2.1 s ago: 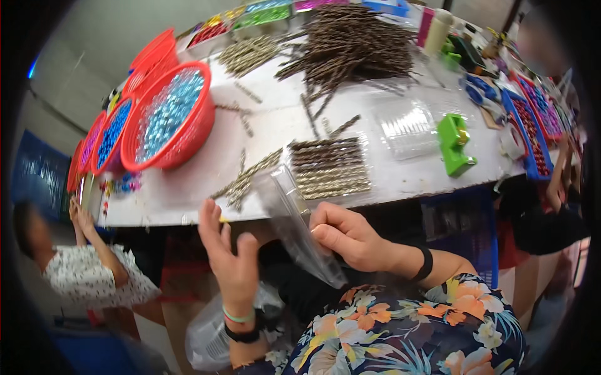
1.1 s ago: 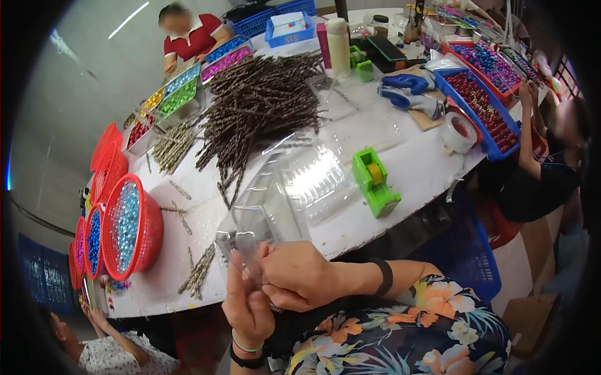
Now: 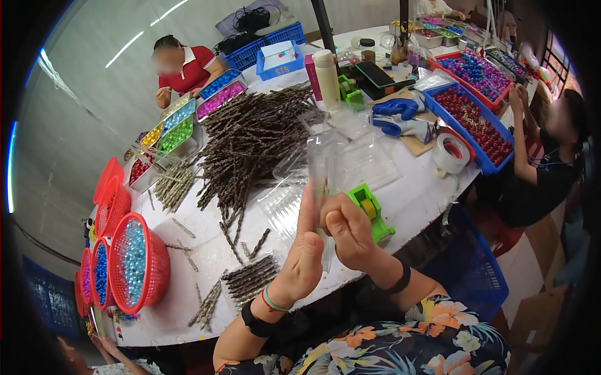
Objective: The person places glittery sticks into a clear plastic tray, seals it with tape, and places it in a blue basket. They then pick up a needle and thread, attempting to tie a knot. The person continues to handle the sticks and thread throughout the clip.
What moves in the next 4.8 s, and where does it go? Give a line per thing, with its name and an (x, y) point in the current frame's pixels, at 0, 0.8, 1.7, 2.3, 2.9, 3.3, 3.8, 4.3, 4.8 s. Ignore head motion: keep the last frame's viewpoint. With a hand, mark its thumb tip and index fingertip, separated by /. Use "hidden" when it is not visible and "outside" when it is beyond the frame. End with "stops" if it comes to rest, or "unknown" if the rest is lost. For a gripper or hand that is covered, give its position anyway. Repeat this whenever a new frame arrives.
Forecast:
clear plastic lid: (322, 187) (429, 171) (303, 274) (264, 285) (269, 282) (272, 285) (268, 285) (291, 289) (366, 300)
clear plastic lid: hidden (279, 151) (311, 157) stops
clear tray filled with glitter sticks: (252, 281) (252, 281) (252, 281) (252, 281) (252, 281) (252, 281) (274, 281) (296, 285) (367, 298)
left hand: (314, 237)/(308, 178) (261, 167)/(266, 162) (270, 309)/(265, 270) (224, 276)/(220, 270) (264, 283)/(246, 259) (293, 300)/(263, 258) (292, 297)/(264, 257) (267, 285)/(258, 263) (354, 291)/(357, 266)
right hand: (329, 213)/(324, 223) (434, 194)/(432, 208) (373, 214)/(337, 204) (279, 260)/(277, 242) (288, 255)/(289, 243) (289, 255)/(291, 247) (291, 273)/(296, 263) (314, 271)/(305, 252) (402, 218)/(403, 214)

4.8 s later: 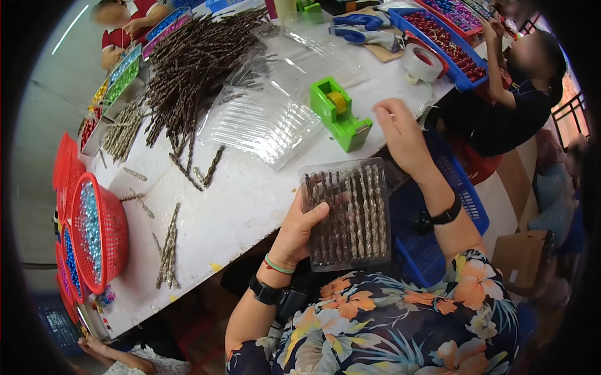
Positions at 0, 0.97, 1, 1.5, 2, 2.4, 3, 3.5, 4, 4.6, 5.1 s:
clear plastic lid: (346, 216) (366, 192) (367, 192) (365, 188) (368, 186) (382, 209) (374, 221) (371, 217) (388, 224) (397, 226) (276, 177)
clear tray filled with glitter sticks: (346, 216) (367, 192) (368, 192) (367, 187) (370, 185) (383, 208) (374, 221) (371, 218) (389, 228) (398, 230) (277, 179)
piece of clear tape: hidden hidden hidden hidden hidden (346, 132) (352, 128) (357, 143) (386, 208) hidden hidden
left hand: (330, 203)/(328, 177) (352, 183)/(345, 163) (353, 183)/(346, 163) (348, 179)/(341, 162) (352, 185)/(341, 162) (370, 214)/(352, 186) (362, 226)/(345, 199) (361, 220)/(345, 193) (367, 245)/(380, 215) (358, 250)/(369, 220) (236, 191)/(239, 169)
right hand: (375, 116)/(375, 113) (386, 245)/(385, 241) (384, 240)/(382, 232) (377, 214)/(378, 189) (372, 148)/(372, 139) (353, 145)/(358, 132) (361, 133)/(357, 127) (358, 150)/(363, 152) (385, 211)/(383, 202) (420, 163)/(368, 191) (342, 211)/(322, 159)

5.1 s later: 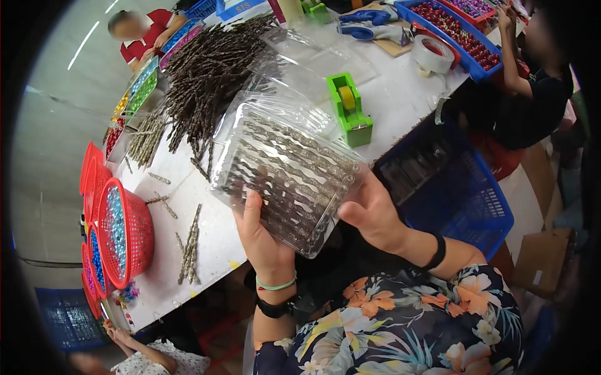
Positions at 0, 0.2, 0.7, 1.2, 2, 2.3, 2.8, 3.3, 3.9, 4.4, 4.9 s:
clear plastic lid: (286, 176) (313, 187) (316, 190) (297, 166) (441, 168) (434, 156) hidden hidden hidden hidden hidden
clear tray filled with glitter sticks: (286, 178) (313, 187) (318, 192) (296, 167) (441, 168) (434, 156) hidden hidden hidden hidden hidden
clear ribbed plastic tray: (272, 117) (272, 117) (272, 117) (272, 117) (272, 117) (272, 117) (272, 117) (272, 117) (238, 124) (231, 236) (239, 231)
left hand: (249, 190)/(253, 169) (277, 193)/(295, 177) (286, 203)/(307, 188) (262, 190)/(280, 169) (364, 241)/(363, 219) (342, 240)/(339, 223) (318, 250)/(314, 242) (255, 286)/(248, 285) (207, 297)/(207, 295) (232, 270)/(211, 256) (267, 262)/(245, 251)
right hand: (346, 209)/(332, 157) (336, 228)/(330, 160) (325, 216)/(328, 193) (372, 208)/(359, 176) (449, 176)/(447, 173) (442, 169)/(436, 173) (426, 173)/(422, 167) (395, 194)/(391, 191) (275, 161)/(271, 161) (285, 232)/(274, 233) (216, 145)/(217, 142)

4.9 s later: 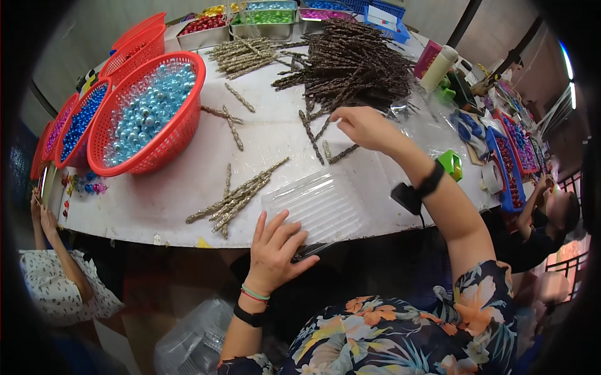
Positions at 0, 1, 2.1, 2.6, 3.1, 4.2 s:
right hand: (339, 124)/(337, 122) (321, 130)/(325, 128) (344, 136)/(336, 127) (332, 123)/(332, 120) (332, 127)/(345, 132) (314, 134)/(311, 111)

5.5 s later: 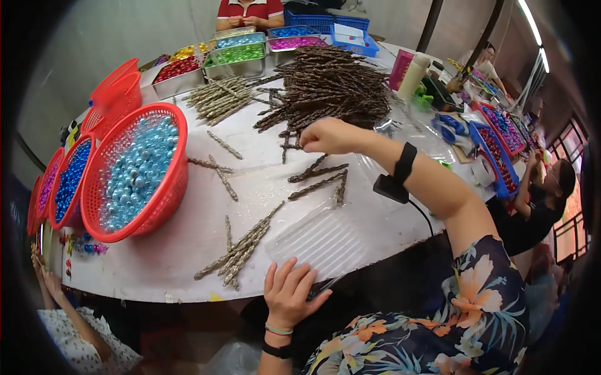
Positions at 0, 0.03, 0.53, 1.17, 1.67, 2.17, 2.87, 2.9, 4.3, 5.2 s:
clear ribbed plastic tray: (317, 246) (317, 245) (318, 247) (317, 247) (318, 248) (316, 248) (317, 247) (317, 247) (318, 246) (333, 253)
brown twisted glitter stick: hidden hidden hidden hidden hidden hidden hidden hidden (291, 135) (308, 153)
right hand: (306, 149)/(302, 146) (310, 152)/(306, 149) (293, 157)/(288, 152) (325, 159)/(318, 156) (294, 136)/(295, 132) (320, 146)/(320, 141) (316, 139)/(318, 140) (315, 138)/(317, 137) (306, 144)/(299, 142) (338, 218)/(328, 210)

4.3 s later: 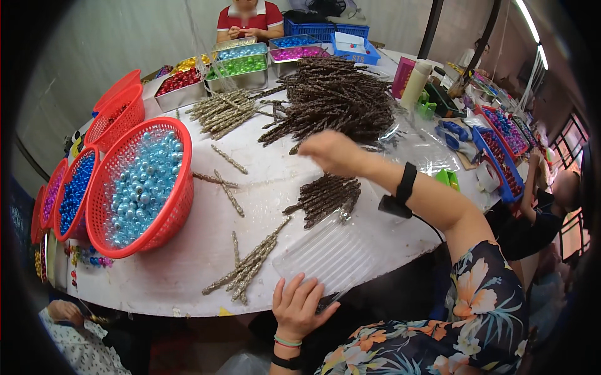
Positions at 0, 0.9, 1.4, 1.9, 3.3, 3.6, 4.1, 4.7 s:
clear ribbed plastic tray: (326, 260) (341, 266) (351, 273) (346, 273) (312, 280) (307, 276) (316, 264) (333, 264)
brown twisted glitter stick: hidden (334, 224) (337, 247) (290, 265) stops
brown twisted glitter stick: (297, 148) (314, 166) stops
short brown glitter stick piece: hidden hidden hidden (363, 216) (342, 209) (386, 288) hidden hidden
short gold glitter stick piece: hidden hidden (342, 215) (342, 215) (342, 212) (388, 298) hidden hidden
left hand: (337, 299)/(319, 289) (345, 309)/(335, 292) (349, 309)/(339, 294) (340, 313)/(332, 298) (319, 324)/(304, 315) (319, 314)/(303, 307) (345, 282)/(324, 283) (344, 297)/(329, 290)
right hand: (312, 157)/(305, 155) (345, 232)/(336, 224) (351, 244)/(349, 241) (368, 204)/(363, 202) (347, 214)/(345, 207) (389, 291)/(387, 294) (317, 299)/(317, 294) (376, 296)/(365, 299)

